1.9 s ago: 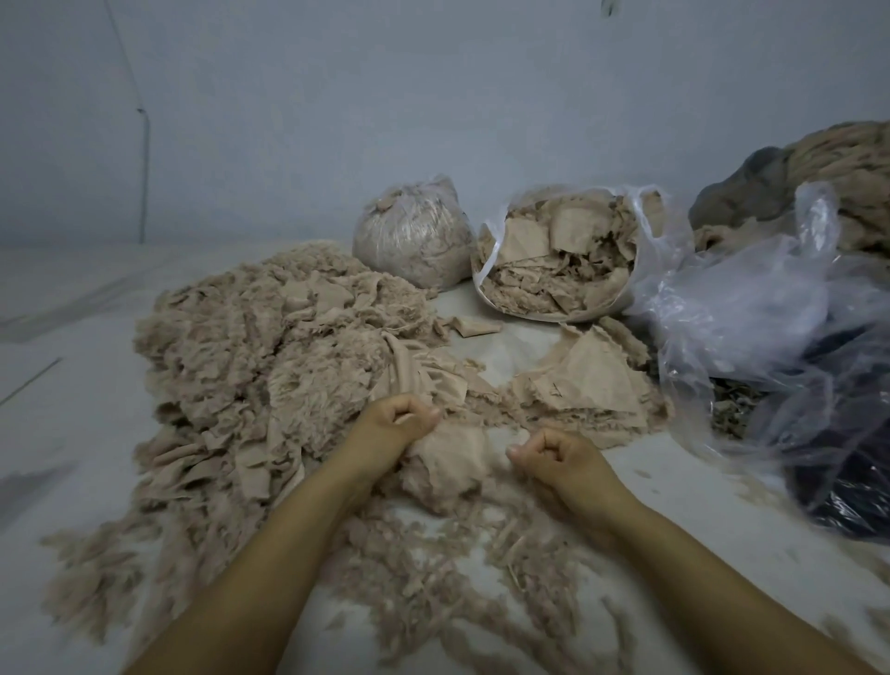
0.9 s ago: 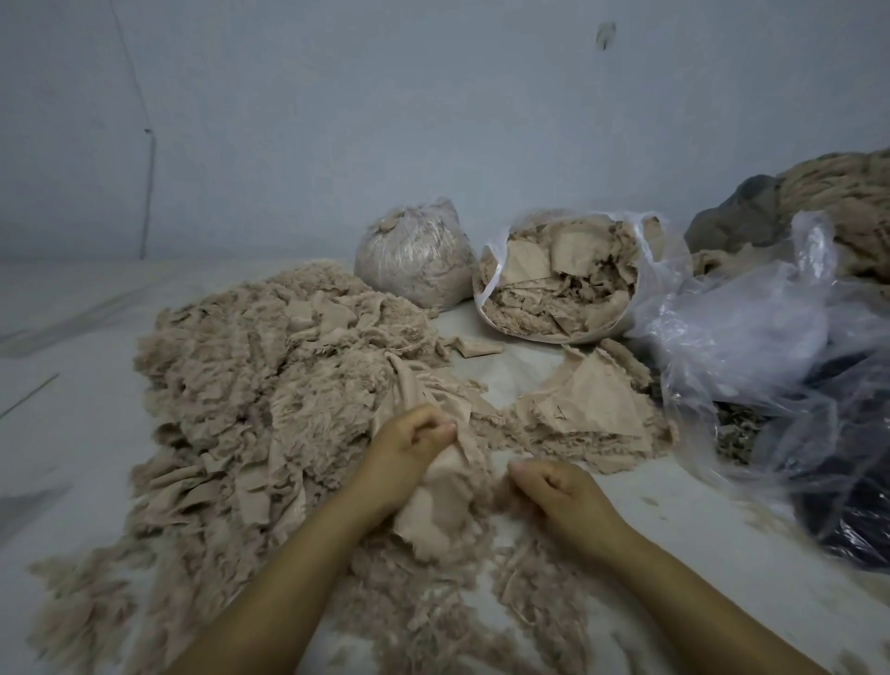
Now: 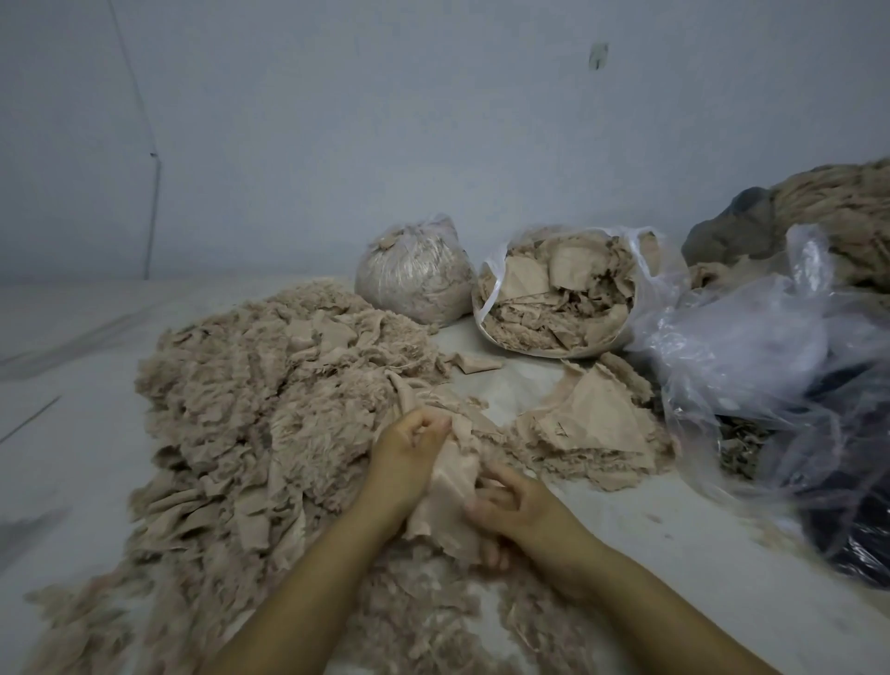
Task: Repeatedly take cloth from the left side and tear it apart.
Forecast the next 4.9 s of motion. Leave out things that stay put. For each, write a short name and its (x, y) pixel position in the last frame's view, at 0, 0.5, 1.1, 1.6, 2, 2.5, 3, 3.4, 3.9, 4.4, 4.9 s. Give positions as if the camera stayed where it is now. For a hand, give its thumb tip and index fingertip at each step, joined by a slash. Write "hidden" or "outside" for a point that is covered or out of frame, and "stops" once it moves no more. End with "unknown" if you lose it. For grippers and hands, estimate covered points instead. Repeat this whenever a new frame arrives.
beige cloth scrap: (448, 498) (416, 452) (499, 481) (550, 389) (574, 414) stops
beige cloth scrap: hidden hidden (408, 409) (408, 409) (432, 478) (427, 490) (448, 495) (509, 491) (517, 487) (490, 476) (431, 416)
left hand: (446, 416)/(455, 438) (383, 392)/(398, 406) (455, 434)/(439, 469) (406, 427)/(402, 438) (426, 459)/(434, 460) (416, 427)/(379, 424) (411, 420)/(384, 419) (438, 415)/(418, 397) (474, 426)/(470, 438) (500, 436)/(490, 454) (425, 361)/(423, 396)
right hand: (457, 509)/(456, 481) (479, 581)/(480, 570) (536, 414)/(530, 436) (578, 336)/(572, 349) (446, 450)/(462, 472) (440, 473)/(456, 486) (465, 459)/(487, 481) (515, 445)/(520, 459) (530, 428)/(527, 446) (546, 421)/(555, 446) (460, 548)/(473, 558)

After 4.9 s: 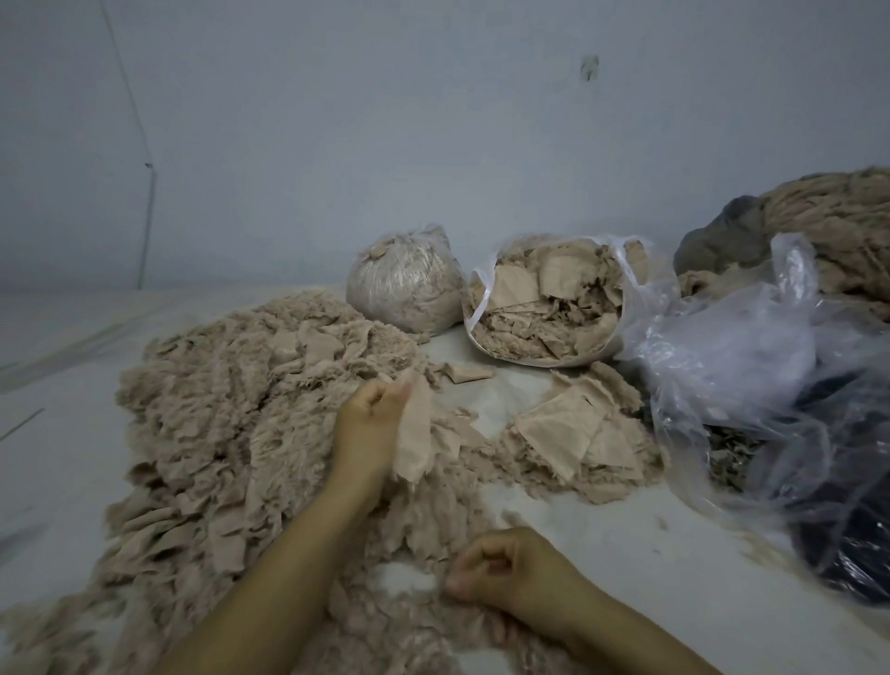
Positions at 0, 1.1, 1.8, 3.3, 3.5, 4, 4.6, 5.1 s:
beige cloth scrap: (412, 431) (579, 414) stops
beige cloth scrap: hidden (426, 496) (439, 509) (452, 474) (457, 472) (479, 484) (463, 482) (459, 478)
left hand: (404, 375)/(403, 411) (404, 456)/(422, 442) (428, 479)/(442, 493) (439, 442)/(446, 433) (446, 436)/(451, 435) (446, 454)/(447, 441) (451, 432)/(465, 450) (446, 425)/(449, 451)
right hand: (437, 571)/(450, 582) (432, 493)/(450, 507) (445, 515)/(461, 532) (479, 562)/(487, 546) (478, 508)/(487, 525) (512, 440)/(510, 471) (503, 448)/(481, 473) (451, 517)/(459, 533)

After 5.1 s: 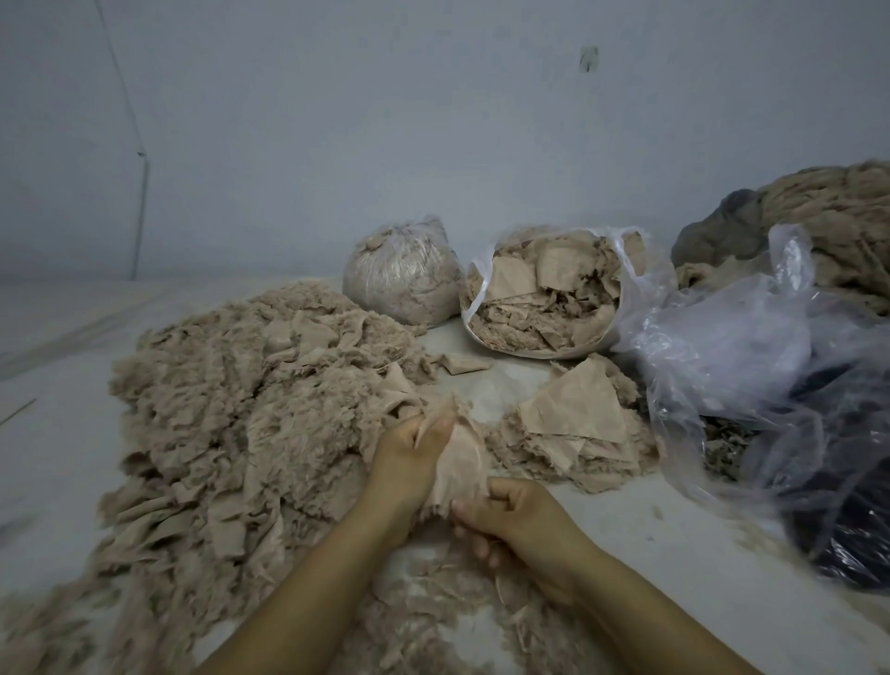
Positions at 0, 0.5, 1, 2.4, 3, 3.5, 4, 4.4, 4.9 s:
beige cloth scrap: (456, 466) (451, 485) (489, 464) (569, 384) stops
beige cloth scrap: hidden hidden hidden hidden (438, 453) (437, 477) (434, 482) (420, 446) (438, 432)
left hand: (444, 414)/(447, 440) (457, 433)/(465, 462) (455, 422)/(460, 452) (417, 462)/(428, 398) (416, 479)/(437, 462) (424, 452)/(441, 421) (396, 422)/(408, 431) (404, 378)/(412, 393) (421, 396)/(416, 421)
right hand: (448, 504)/(456, 520) (453, 495)/(476, 474) (519, 406)/(512, 440) (462, 401)/(472, 425) (456, 496)/(441, 493) (427, 461)/(429, 468) (413, 453)/(425, 462) (415, 404)/(433, 412) (430, 405)/(427, 405)

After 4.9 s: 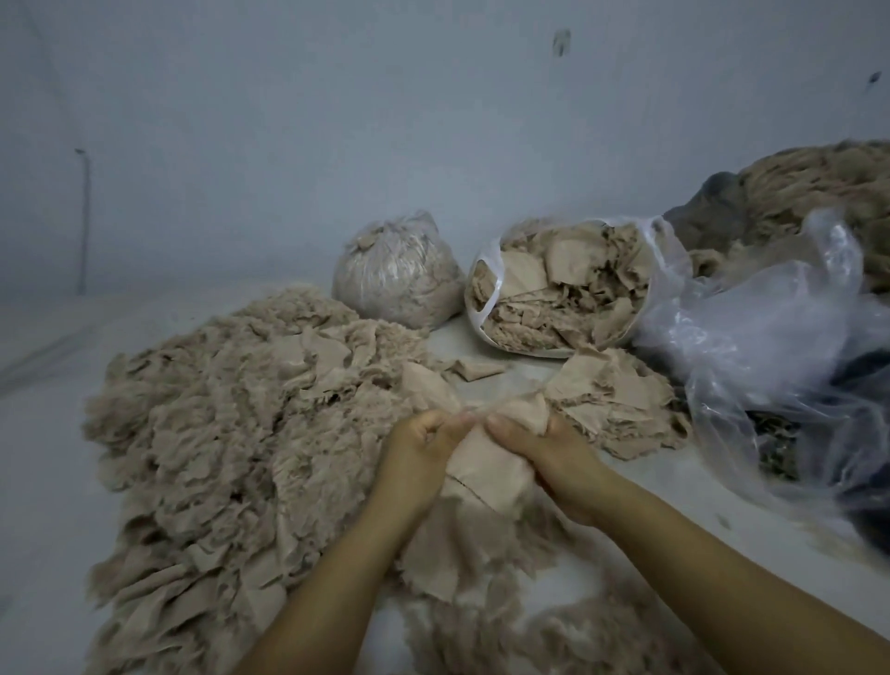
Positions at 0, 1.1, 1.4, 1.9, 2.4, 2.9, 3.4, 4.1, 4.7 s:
beige cloth scrap: (494, 452) (609, 433) (603, 476) (609, 483) (607, 468) (593, 452) (601, 386) (672, 385) (672, 385)
beige cloth scrap: (452, 550) (576, 514) (565, 546) (565, 546) (565, 546) (565, 546) (565, 546) (597, 497) (584, 506)
left hand: (471, 413)/(463, 441) (559, 445)/(544, 431) (544, 457)/(552, 478) (542, 442)/(536, 474) (532, 428)/(547, 449) (520, 424)/(526, 452) (488, 415)/(496, 454) (522, 439)/(520, 469) (531, 429)/(537, 450)
right hand: (488, 425)/(475, 422) (550, 419)/(540, 421) (535, 439)/(540, 422) (565, 411)/(572, 439) (561, 411)/(558, 457) (568, 404)/(564, 410) (599, 337)/(613, 347) (551, 443)/(558, 459) (544, 448)/(544, 461)

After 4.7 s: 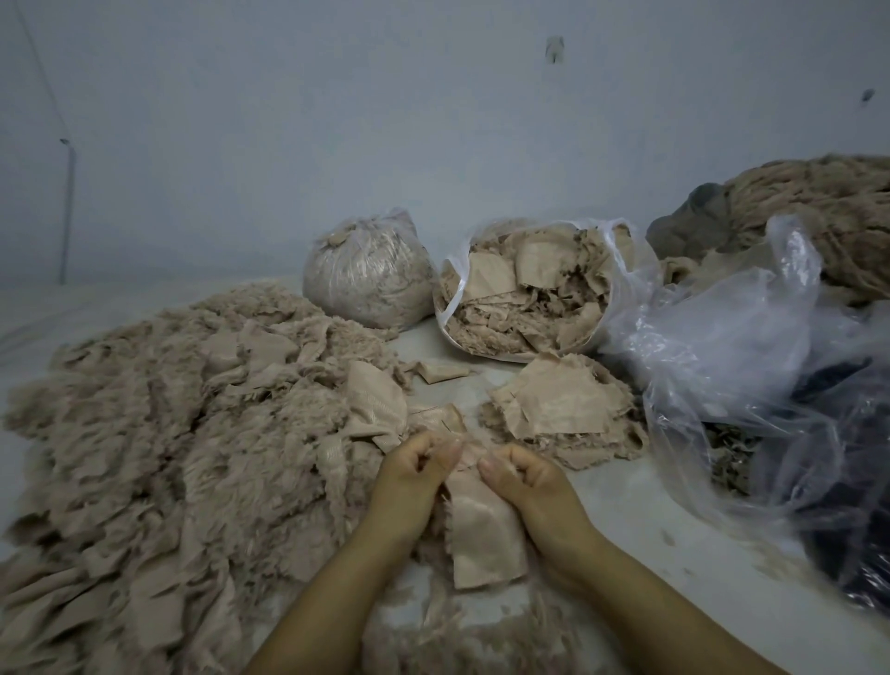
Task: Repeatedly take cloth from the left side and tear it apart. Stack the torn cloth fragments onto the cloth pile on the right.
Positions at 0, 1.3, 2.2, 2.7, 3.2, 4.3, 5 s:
beige cloth scrap: (484, 526) (506, 515) (493, 485) (532, 439) (557, 393) stops
beige cloth scrap: (375, 401) (375, 401) (375, 401) (375, 401) (375, 400) (463, 495) (435, 488)
left hand: (463, 439)/(469, 462) (509, 486)/(497, 494) (504, 476)/(497, 474) (422, 421)/(428, 450) (389, 425)/(384, 416) (473, 459)/(473, 470) (420, 422)/(437, 432)
right hand: (475, 460)/(474, 474) (521, 426)/(499, 460) (517, 425)/(495, 437) (543, 390)/(536, 412) (395, 410)/(405, 439) (458, 498)/(480, 466) (502, 435)/(504, 490)

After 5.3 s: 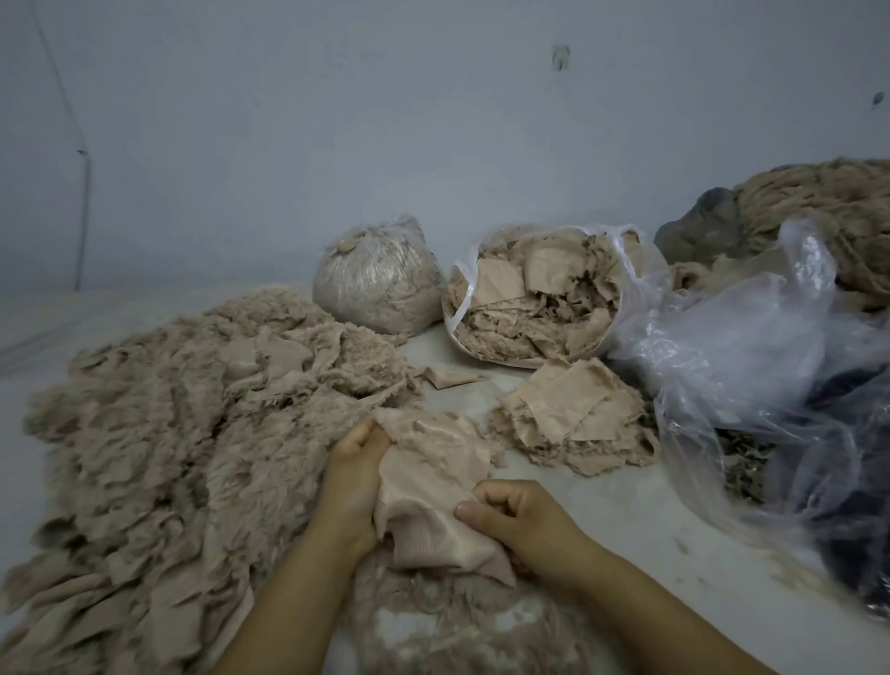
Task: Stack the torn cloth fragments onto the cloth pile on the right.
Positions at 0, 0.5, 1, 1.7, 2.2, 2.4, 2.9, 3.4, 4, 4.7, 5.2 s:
beige cloth scrap: (434, 498) (470, 537) (510, 506) (517, 473) (522, 481) (509, 459) (532, 414) (570, 398) (570, 398) (570, 398) hidden
beige cloth scrap: hidden hidden (464, 547) (433, 537) (429, 522) (444, 525) (445, 500) (468, 489) (508, 480) (490, 500) (566, 410)
left hand: (391, 420)/(407, 413) (481, 452)/(492, 468) (467, 447)/(474, 458) (476, 468)/(461, 500) (434, 492)/(453, 491) (482, 457)/(476, 486) (445, 436)/(448, 468) (447, 436)/(458, 435) (424, 427)/(436, 450) (438, 433)/(448, 469) (445, 460)/(450, 426)
right hand: (455, 505)/(482, 537) (459, 495)/(465, 459) (506, 439)/(498, 455) (548, 439)/(556, 451) (538, 425)/(533, 440) (538, 425)/(522, 428) (563, 376)/(556, 387) (478, 458)/(495, 476) (526, 426)/(514, 429) (502, 438)/(506, 478) (481, 486)/(480, 484)

